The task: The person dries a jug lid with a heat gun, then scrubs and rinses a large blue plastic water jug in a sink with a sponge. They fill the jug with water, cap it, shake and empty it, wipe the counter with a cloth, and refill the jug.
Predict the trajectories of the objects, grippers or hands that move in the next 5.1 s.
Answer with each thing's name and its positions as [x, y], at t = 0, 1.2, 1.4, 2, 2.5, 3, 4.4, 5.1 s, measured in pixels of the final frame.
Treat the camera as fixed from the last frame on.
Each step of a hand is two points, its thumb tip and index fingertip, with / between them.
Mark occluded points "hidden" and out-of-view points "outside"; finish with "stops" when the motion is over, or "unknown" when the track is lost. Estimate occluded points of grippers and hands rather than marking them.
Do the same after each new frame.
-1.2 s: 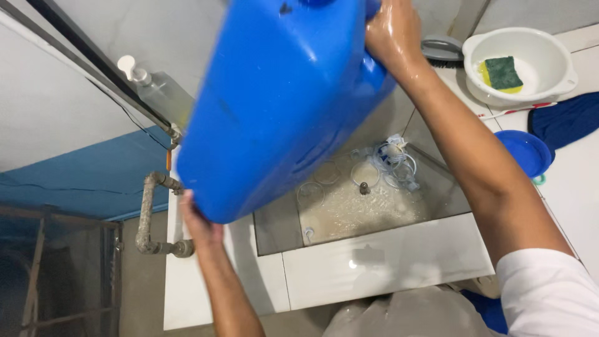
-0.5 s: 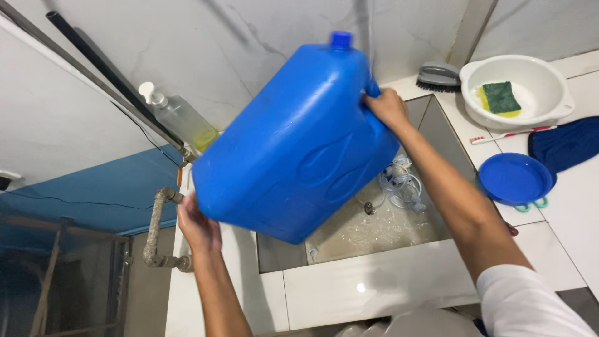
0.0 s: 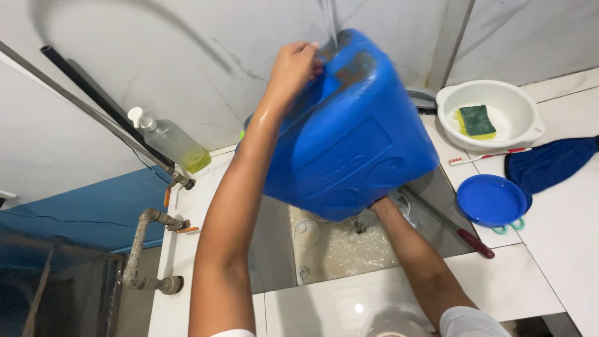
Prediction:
large blue plastic water jug: [346, 136] [354, 219] [340, 225] [275, 221] [241, 212] [251, 207] hidden hidden
round blue jug lid: [490, 199] [490, 199] [490, 199] [354, 143] [345, 136] [344, 124] hidden hidden
left hand: [314, 44]/[317, 54] [342, 204]/[338, 196] [318, 217]/[310, 209] [234, 221]/[218, 233] [184, 210]/[169, 228] [186, 207]/[174, 220] unknown
right hand: [356, 152]/[343, 152] [365, 199]/[368, 169] [439, 195]/[456, 181] [365, 168]/[353, 162] [361, 160]/[348, 160] [354, 147]/[344, 140] outside unknown

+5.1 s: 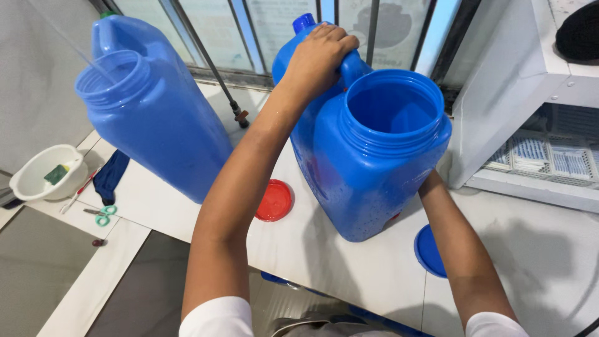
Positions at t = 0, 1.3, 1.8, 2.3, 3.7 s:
printed plastic seal sleeve: hidden hidden hidden [536, 128] [392, 230]
left hand: [338, 63]/[350, 48] [321, 229]/[327, 222] [365, 252]/[372, 243] [414, 219]/[418, 211] [391, 236]/[385, 236]
right hand: [391, 120]/[385, 115] [505, 174]/[505, 168] [516, 138]/[514, 128] [532, 138]/[532, 140] [422, 192]/[407, 188]

